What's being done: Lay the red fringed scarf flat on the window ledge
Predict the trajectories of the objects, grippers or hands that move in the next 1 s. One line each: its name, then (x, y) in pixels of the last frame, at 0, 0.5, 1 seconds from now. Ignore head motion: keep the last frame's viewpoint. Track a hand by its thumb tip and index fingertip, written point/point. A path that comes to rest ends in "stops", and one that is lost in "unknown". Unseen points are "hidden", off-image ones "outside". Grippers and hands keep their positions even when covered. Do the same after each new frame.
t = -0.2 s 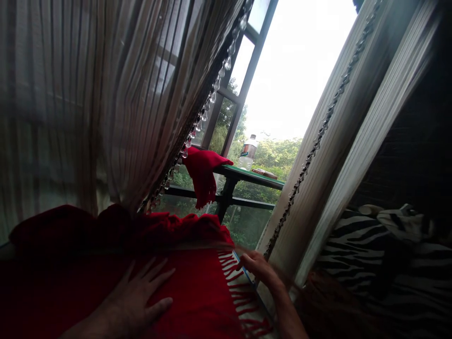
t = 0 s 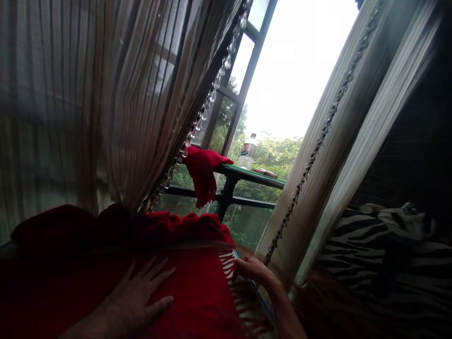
red fringed scarf: (152, 288) (150, 286) (138, 289)
right hand: (237, 261)/(238, 278) (242, 266)/(241, 279) (189, 264)/(191, 247)

